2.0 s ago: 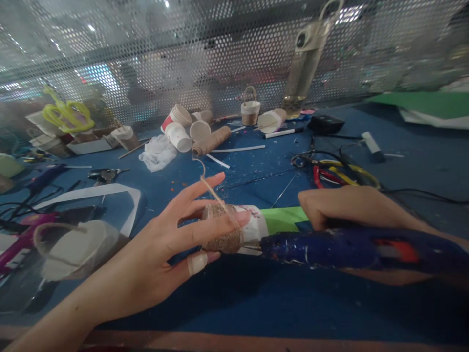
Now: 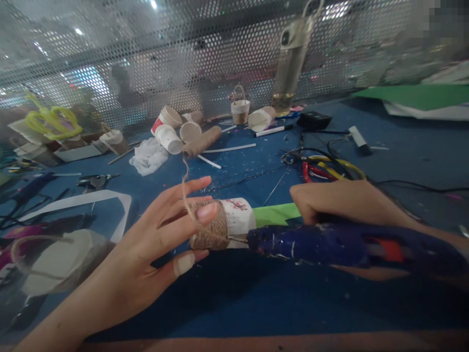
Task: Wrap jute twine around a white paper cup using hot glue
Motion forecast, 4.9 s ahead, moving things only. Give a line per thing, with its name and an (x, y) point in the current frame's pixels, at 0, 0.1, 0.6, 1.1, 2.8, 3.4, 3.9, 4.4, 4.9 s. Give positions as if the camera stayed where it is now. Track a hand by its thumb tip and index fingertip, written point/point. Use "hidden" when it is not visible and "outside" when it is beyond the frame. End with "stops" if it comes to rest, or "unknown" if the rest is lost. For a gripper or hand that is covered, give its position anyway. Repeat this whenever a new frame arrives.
white paper cup partly wrapped in twine: (223, 224) (223, 224) (226, 227) (228, 231) (260, 279) (262, 279) (266, 280) (268, 277) (267, 274)
blue hot glue gun: (352, 246) (351, 244) (349, 232) (350, 228) (330, 202) (311, 197) stops
jute twine strand: (191, 210) (191, 210) (173, 211) (172, 215) (247, 205) (247, 199) (252, 199) stops
left hand: (194, 241)/(224, 204) (196, 242)/(227, 204) (190, 241)/(228, 210) (188, 243)/(222, 220) (231, 297)/(236, 208) (230, 297)/(241, 240) (227, 300)/(237, 256) (234, 304)/(241, 259) (234, 302)/(242, 264)
right hand: (314, 239)/(332, 230) (307, 234)/(333, 228) (298, 225)/(338, 224) (297, 225)/(335, 221) (263, 262)/(278, 252) (256, 246)/(276, 234) (258, 250)/(283, 236) (256, 244)/(279, 234) (256, 249)/(278, 232)

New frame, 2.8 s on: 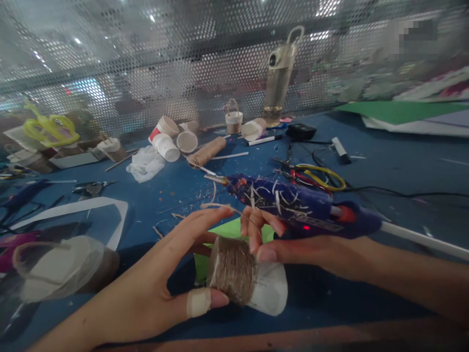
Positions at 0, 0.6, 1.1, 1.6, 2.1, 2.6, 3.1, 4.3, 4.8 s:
white paper cup partly wrapped in twine: (247, 275) (249, 275) (253, 276) (254, 273) (254, 271) (249, 264) (251, 268) (251, 265) (241, 252)
blue hot glue gun: (302, 206) (289, 202) (291, 202) (291, 202) (290, 204) (287, 202) (288, 202) (285, 204) (289, 188)
jute twine strand: (236, 209) (237, 205) (240, 204) (240, 203) (240, 203) (239, 203) (240, 200) (238, 204) (228, 212)
left hand: (223, 293)/(226, 213) (222, 294)/(231, 240) (219, 297)/(227, 255) (226, 300)/(231, 257) (225, 299)/(232, 262) (226, 293)/(230, 259) (224, 293)/(231, 270) (216, 289)/(230, 275) (212, 272)/(225, 243)
right hand: (248, 258)/(263, 250) (243, 245)/(262, 235) (244, 249)/(266, 236) (243, 243)/(264, 235) (243, 248)/(263, 234) (240, 245)/(262, 230) (239, 247)/(263, 226) (236, 243)/(260, 228) (248, 202)/(260, 215)

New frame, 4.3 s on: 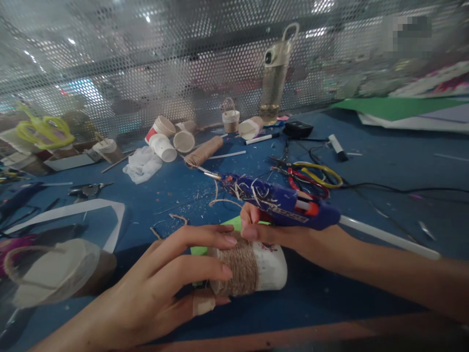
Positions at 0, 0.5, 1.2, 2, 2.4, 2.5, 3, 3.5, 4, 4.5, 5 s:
white paper cup partly wrapped in twine: (248, 265) (238, 252) (221, 242) (217, 240) (215, 237) (217, 241) (216, 238) (214, 236) (215, 237) (219, 245) (218, 245)
blue hot glue gun: (280, 202) (284, 187) (288, 180) (285, 187) (282, 191) (282, 193) (282, 189) (284, 185) (286, 189) (284, 193) (285, 195)
jute twine strand: (234, 203) (223, 212) (211, 204) (204, 200) (190, 201) (189, 203) (188, 201) (189, 199) (189, 198) (187, 202) (187, 203)
left hand: (212, 290)/(226, 276) (209, 273)/(221, 243) (207, 264)/(212, 229) (198, 261)/(204, 207) (207, 266)/(219, 217) (208, 266)/(218, 216) (205, 262)/(215, 213) (204, 261)/(213, 214) (205, 261)/(213, 213) (208, 269)/(218, 217) (208, 270)/(219, 219)
right hand: (231, 243)/(255, 227) (243, 201)/(256, 215) (250, 201)/(260, 207) (248, 231)/(258, 213) (248, 233)/(254, 214) (247, 233)/(253, 215) (249, 220)/(256, 210) (248, 212)/(261, 205) (253, 212)/(258, 212) (252, 215)/(256, 216) (250, 221)/(255, 219)

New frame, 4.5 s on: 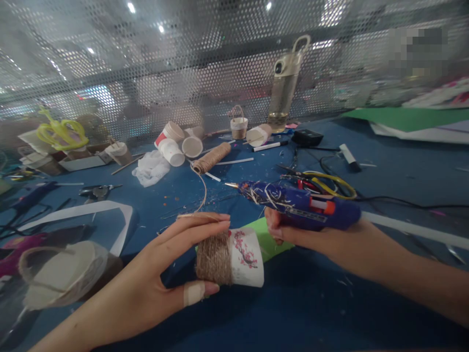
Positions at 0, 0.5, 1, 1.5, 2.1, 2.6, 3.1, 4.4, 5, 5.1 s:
white paper cup partly wrapped in twine: (229, 257) (229, 257) (229, 257) (229, 259) (228, 258) (229, 262) (224, 255) (223, 249) stops
blue hot glue gun: (299, 205) (300, 207) (297, 208) (301, 209) (296, 211) (283, 210) (319, 203) (335, 243) (337, 253) (337, 252)
jute twine strand: (198, 210) (197, 211) (197, 211) (197, 211) (195, 211) (191, 208) (190, 203) (195, 205) stops
left hand: (217, 282)/(230, 228) (217, 283)/(231, 230) (217, 284)/(230, 228) (215, 282)/(230, 229) (213, 281)/(228, 228) (212, 289)/(220, 219) (208, 280)/(215, 211) (199, 268)/(215, 215) stops
right hand: (264, 227)/(267, 227) (263, 233)/(266, 230) (262, 230)/(263, 230) (265, 233)/(269, 233) (262, 232)/(265, 231) (266, 213)/(274, 214) (282, 211)/(293, 215) (294, 234)/(303, 235) (301, 243)/(307, 236) (303, 243)/(305, 237)

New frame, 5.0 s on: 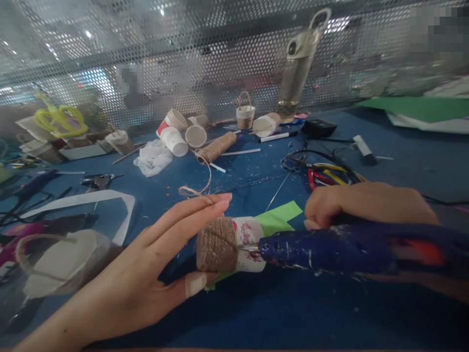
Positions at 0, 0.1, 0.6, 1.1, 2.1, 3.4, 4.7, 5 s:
blue hot glue gun: (361, 249) (360, 249) (364, 250) (364, 243) (368, 256) (364, 239) (367, 240) (368, 240)
jute twine strand: (202, 195) (202, 194) (202, 195) (201, 194) (198, 192) (193, 194) stops
left hand: (206, 264)/(227, 207) (205, 264)/(228, 207) (206, 264)/(228, 206) (204, 263)/(224, 205) (202, 262)/(219, 204) (202, 263)/(217, 203) (200, 263)/(215, 206) (201, 266)/(214, 208)
right hand: (317, 237)/(324, 231) (318, 238)/(322, 231) (321, 229)/(328, 234) (320, 224)/(328, 227) (336, 221)/(332, 231) (318, 231)/(326, 230) (319, 229)/(330, 227) (316, 223)/(328, 227)

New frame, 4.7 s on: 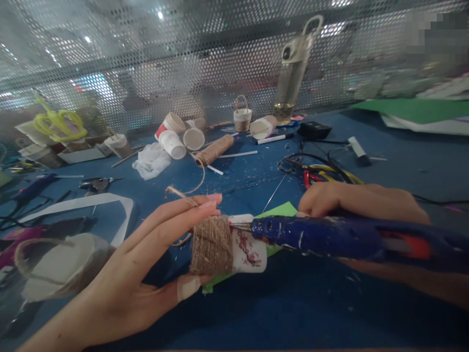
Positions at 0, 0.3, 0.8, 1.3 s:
white paper cup partly wrapped in twine: (228, 244) (229, 246) (230, 249) (226, 231)
blue hot glue gun: (355, 240) (356, 239) (353, 240) (338, 189)
left hand: (196, 265)/(209, 208) (197, 268)/(207, 210) (198, 267)/(212, 211) (211, 260)/(204, 195)
right hand: (311, 230)/(321, 227) (308, 224)/(319, 227) (308, 226)/(320, 229) (280, 199)/(292, 215)

